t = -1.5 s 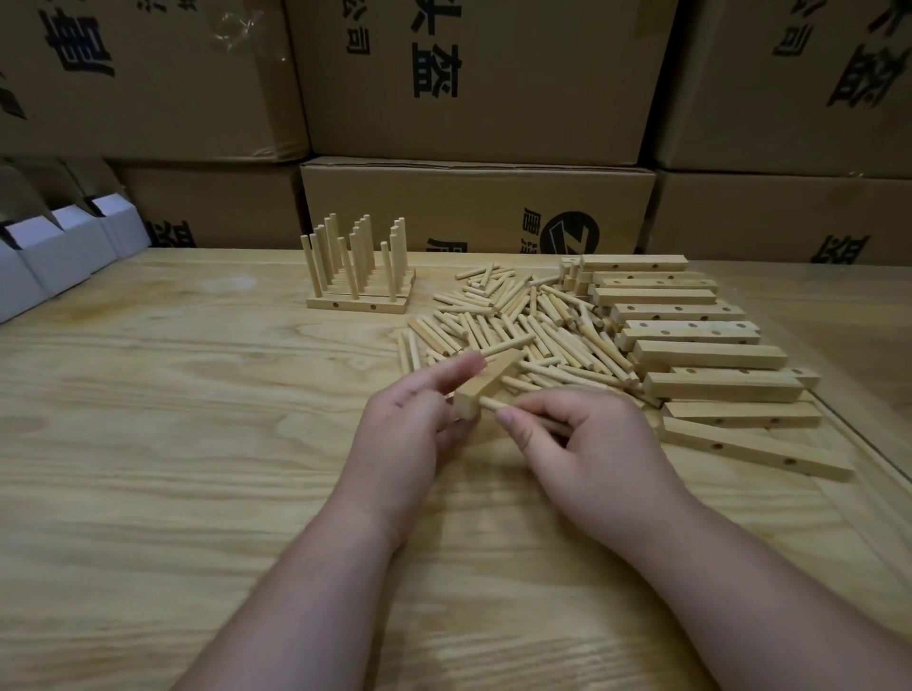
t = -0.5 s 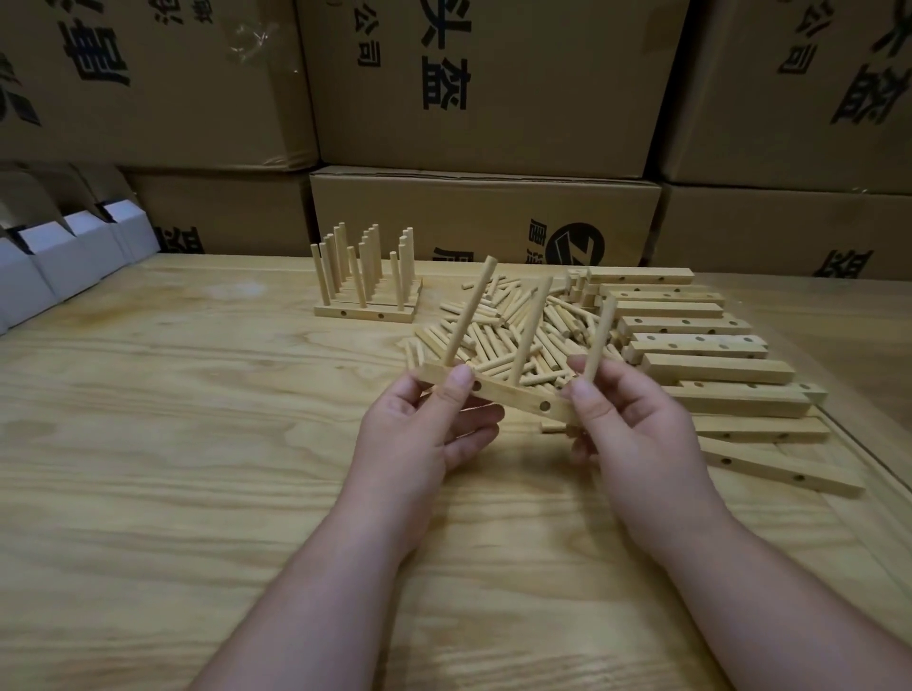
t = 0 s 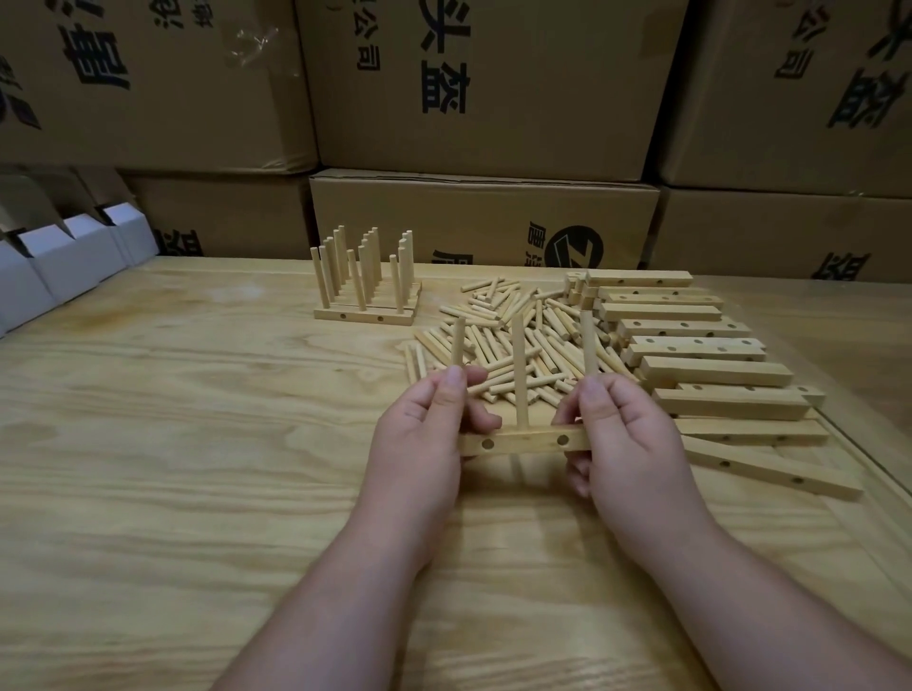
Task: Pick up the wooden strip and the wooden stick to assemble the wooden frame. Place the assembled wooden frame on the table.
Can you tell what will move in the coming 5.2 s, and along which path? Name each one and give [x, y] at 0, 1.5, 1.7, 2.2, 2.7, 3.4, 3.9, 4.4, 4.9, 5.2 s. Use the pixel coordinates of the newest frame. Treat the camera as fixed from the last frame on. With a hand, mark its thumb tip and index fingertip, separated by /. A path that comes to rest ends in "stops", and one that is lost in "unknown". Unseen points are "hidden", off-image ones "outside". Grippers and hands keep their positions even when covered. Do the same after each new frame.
wooden strip with three pegs: [523, 435] [484, 383] [413, 334] [346, 329] [359, 326] stops
left hand: [457, 367]/[491, 376] [375, 354]/[389, 339] [353, 363]/[369, 350] [389, 361]/[401, 343] [384, 359]/[407, 340] [394, 361]/[417, 347] [414, 359]/[440, 359] [331, 382]/[361, 380] [340, 380]/[372, 382] [370, 378]/[398, 383]
right hand: [581, 376]/[565, 420] [529, 422]/[523, 409] [449, 356]/[445, 341] [371, 334]/[385, 333] [384, 323]/[404, 334] [402, 301]/[412, 319] [539, 400]/[529, 404] [390, 344]/[379, 346] [422, 363]/[412, 371] [672, 435]/[660, 429]

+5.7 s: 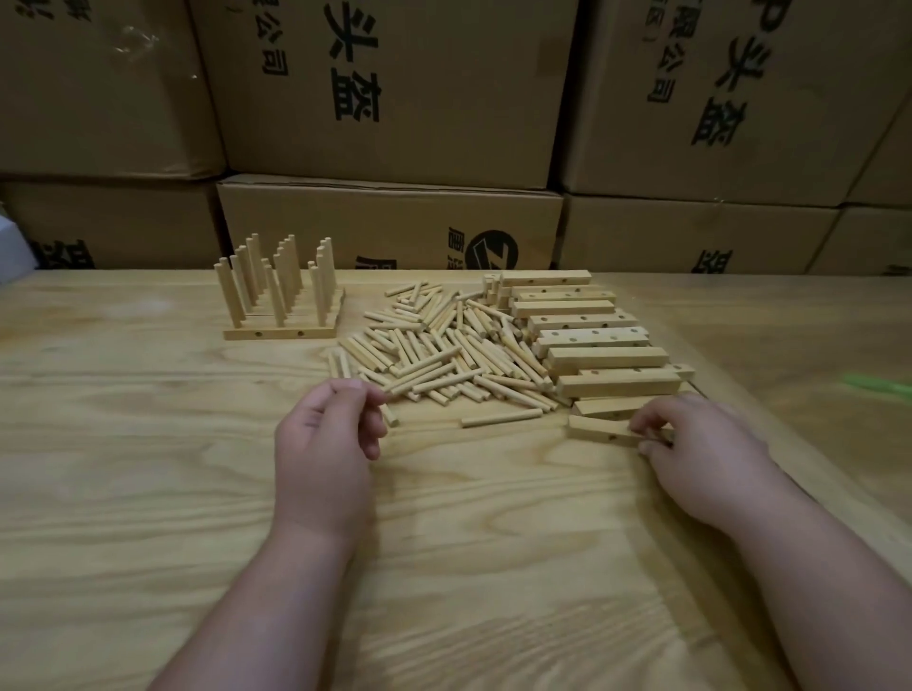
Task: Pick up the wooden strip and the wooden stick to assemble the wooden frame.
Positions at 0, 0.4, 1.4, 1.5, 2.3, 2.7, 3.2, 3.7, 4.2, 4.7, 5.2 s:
wooden strip with holes: [656, 439] [483, 396] [365, 400] [366, 398] [381, 391] [371, 406] [388, 422] [391, 424] [390, 436] [384, 441] [387, 449]
wooden dowel: [502, 417] [502, 417] [467, 405] [444, 420] [481, 393] [472, 362] [459, 365] [439, 380] [457, 375] [454, 372] [440, 382]
left hand: [357, 386]/[388, 403] [452, 415]/[440, 392] [360, 384]/[399, 380] [364, 383]/[396, 382] [380, 387]/[364, 367] [377, 380]/[371, 359] [386, 379]/[390, 349] [393, 381]/[393, 350] [413, 394]/[418, 365] [391, 396]/[395, 369] [378, 370]/[398, 375]
right hand: [640, 435]/[627, 429] [499, 414]/[502, 395] [456, 410]/[451, 407] [441, 422]/[437, 415] [454, 412]/[460, 352] [450, 406]/[463, 345] [454, 403]/[456, 369] [455, 400]/[454, 375] [495, 361]/[477, 365] [497, 364]/[490, 360] [484, 381]/[471, 377]

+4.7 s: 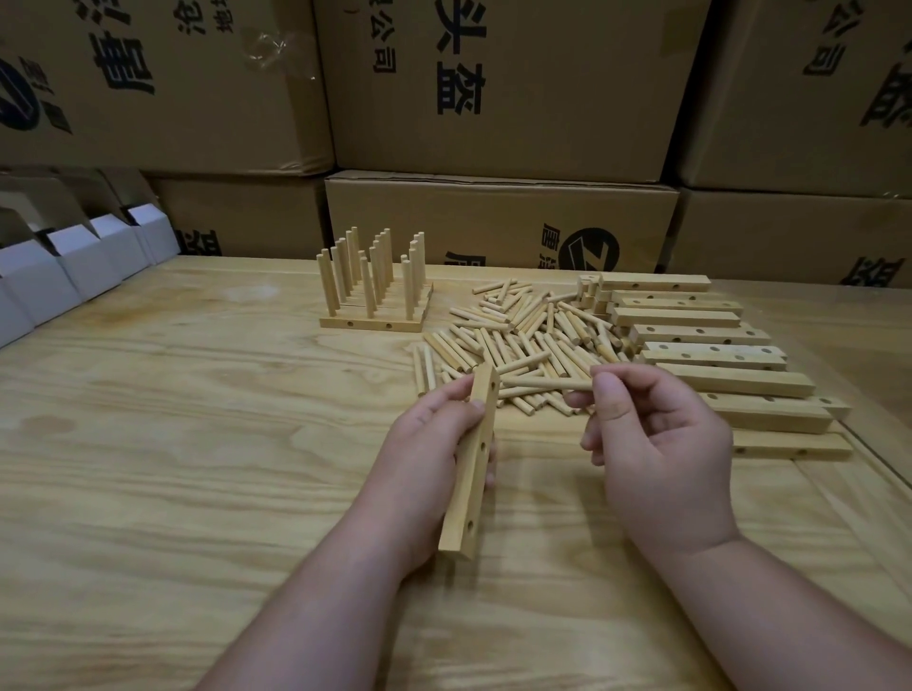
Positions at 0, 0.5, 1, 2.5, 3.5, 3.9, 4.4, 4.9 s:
wooden strip with holes: [470, 453] [474, 463] [462, 482] [489, 458] [449, 420] [451, 419] [452, 420] [465, 427]
wooden dowel: [549, 382] [532, 392] [542, 417] [564, 410] [477, 322] [486, 326] [510, 342] [536, 366]
wooden dowel: hidden hidden hidden hidden [584, 434] [572, 416] [543, 419] [533, 431]
left hand: [476, 400]/[483, 371] [465, 371]/[485, 378] [481, 380]/[495, 410] [504, 400]/[520, 435] [431, 373]/[480, 391] [430, 371]/[477, 385] [441, 368]/[474, 390] [471, 374]/[487, 399]
right hand: [600, 378]/[592, 372] [583, 395]/[568, 389] [528, 433]/[525, 408] [554, 407]/[541, 403] [597, 421]/[594, 419] [580, 415]/[578, 417] [538, 426]/[540, 413] [524, 443]/[528, 429]

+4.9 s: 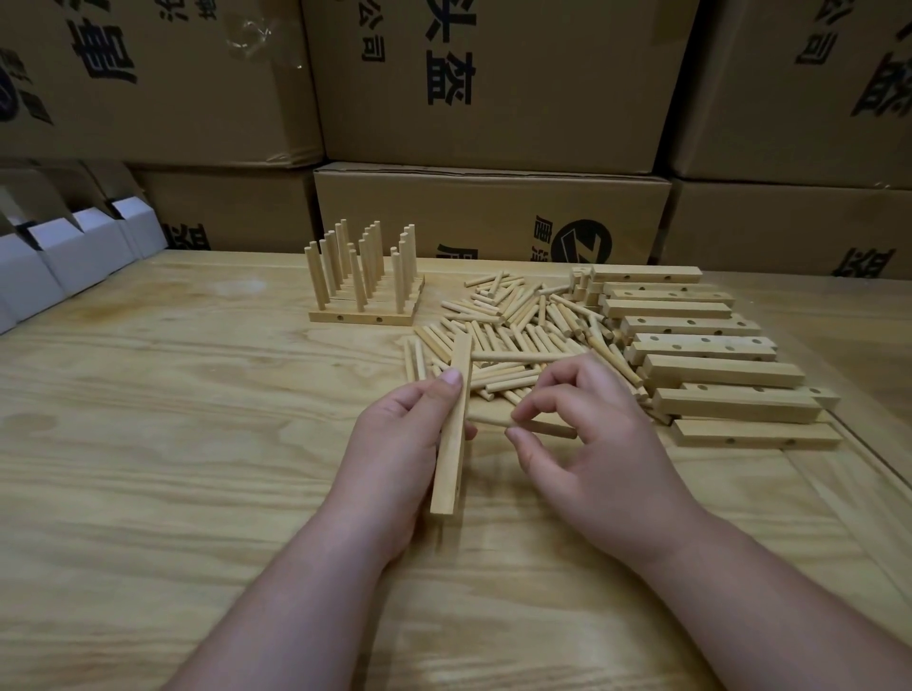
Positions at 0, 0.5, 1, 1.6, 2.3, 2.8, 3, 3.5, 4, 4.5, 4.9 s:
wooden strip with holes: [453, 420] [451, 422] [453, 426] [457, 428] [462, 426] [477, 409] [476, 406] [430, 387] [432, 386] stops
wooden dowel: [524, 358] [527, 359] [531, 361] [533, 370] [540, 375] [552, 362] [550, 357] [481, 314] [487, 315] stops
wooden dowel: [522, 423] [518, 436] [517, 425] [517, 433] [520, 436] [532, 420] [532, 416] [490, 365] [493, 369] stops
wooden dowel: hidden hidden hidden hidden hidden hidden hidden hidden hidden [584, 427] [547, 412]
left hand: [458, 366]/[476, 391] [457, 367]/[475, 395] [458, 370]/[477, 391] [463, 377]/[479, 407] [461, 371]/[486, 404] [465, 379]/[486, 416] [473, 377]/[486, 417] [414, 358]/[447, 388] [418, 359]/[449, 386] stops
right hand: [513, 436]/[517, 421] [510, 445]/[506, 434] [513, 439]/[507, 424] [505, 438]/[497, 421] [509, 432]/[494, 425] [512, 425]/[512, 407] [512, 419]/[511, 399] [569, 418]/[561, 396] [569, 421]/[556, 401] [580, 421]/[564, 394] [530, 406]/[514, 391]

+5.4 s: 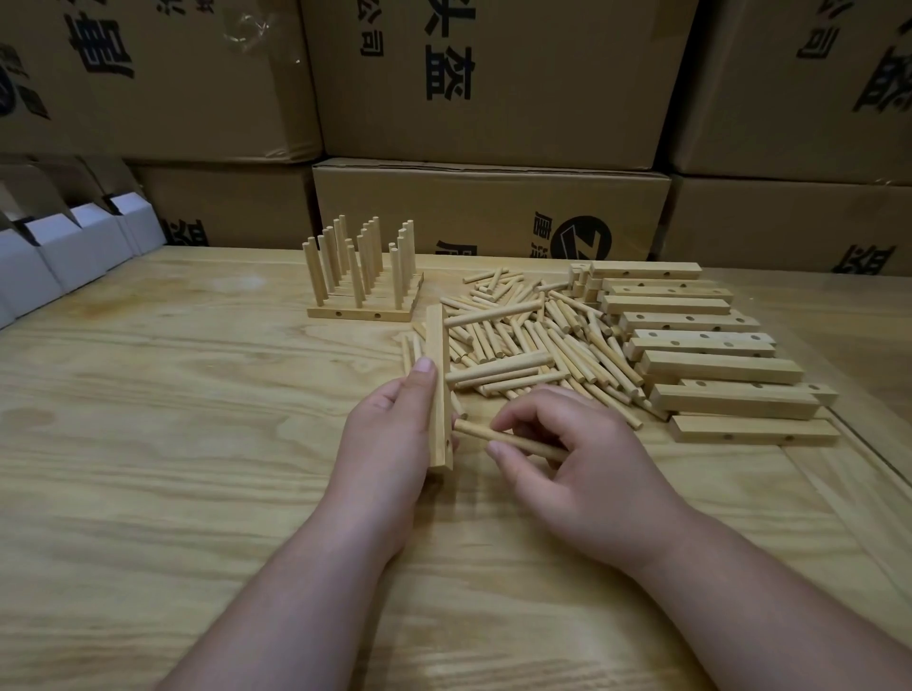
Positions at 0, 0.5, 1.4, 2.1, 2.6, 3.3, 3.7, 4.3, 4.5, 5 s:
wooden dowel: [494, 313] [498, 317] [498, 328] [509, 331] [515, 335] [515, 330] [520, 332] [511, 330] [514, 326] [522, 331]
wooden dowel: [499, 366] [502, 374] [499, 383] [509, 388] [513, 392] [510, 391] [516, 394] [509, 392] [511, 390] [520, 398]
wooden dowel: [510, 440] [502, 460] [493, 456] [501, 460] [499, 462] [490, 464] [495, 468] [485, 467] [486, 466] [493, 472]
left hand: [426, 353]/[462, 400] [429, 353]/[462, 395] [425, 355]/[453, 393] [436, 357]/[460, 400] [437, 359]/[460, 394] [426, 362]/[453, 406] [432, 363]/[452, 405] [433, 365]/[456, 408] [433, 364]/[462, 403] [442, 364]/[470, 409]
right hand: [492, 450]/[493, 434] [489, 472]/[482, 455] [482, 460]/[466, 437] [468, 472]/[467, 451] [475, 457]/[466, 467] [462, 472]/[451, 462] [466, 472]/[447, 460] [458, 473]/[438, 458] [458, 475]/[441, 455] [468, 477]/[468, 482]

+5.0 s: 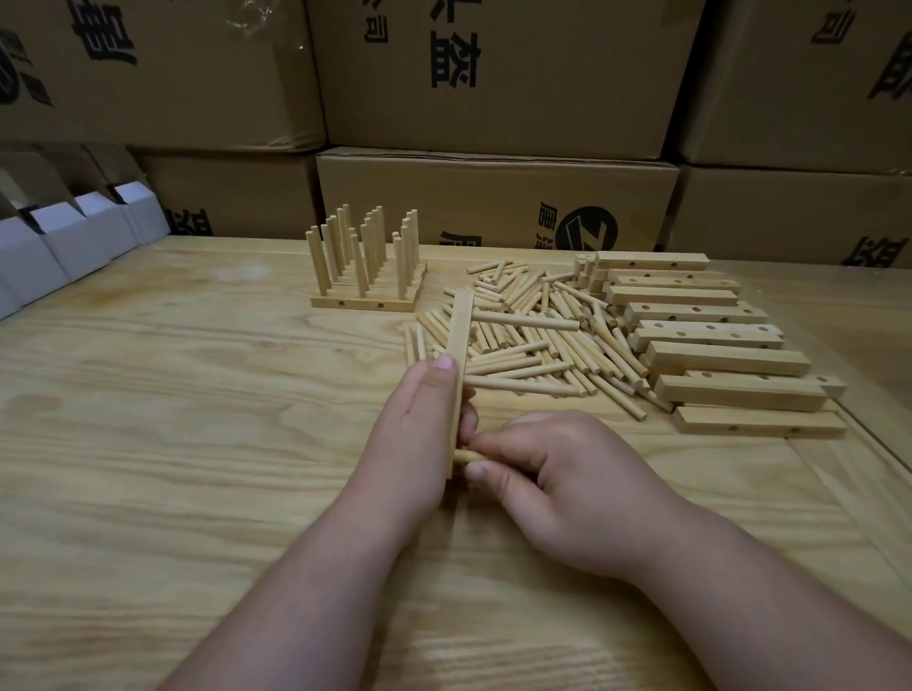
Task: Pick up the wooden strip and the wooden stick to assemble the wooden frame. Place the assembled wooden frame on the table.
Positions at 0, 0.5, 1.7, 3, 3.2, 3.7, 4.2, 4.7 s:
wooden strip with holes: [456, 379] [464, 355] [471, 367] hidden hidden hidden [359, 311] [359, 311]
wooden dowel: [526, 319] [536, 304] [488, 318] hidden hidden hidden [311, 270] [311, 270]
wooden dowel: [523, 386] [532, 355] [545, 358] hidden hidden hidden [357, 271] [357, 271]
wooden dowel: [496, 460] [510, 421] [589, 390] hidden hidden hidden [400, 273] [400, 273]
left hand: [445, 352]/[473, 397] [463, 355]/[482, 374] [445, 372]/[472, 392] unknown
right hand: [470, 464]/[470, 470] [489, 423]/[490, 402] [520, 413]/[516, 387] unknown

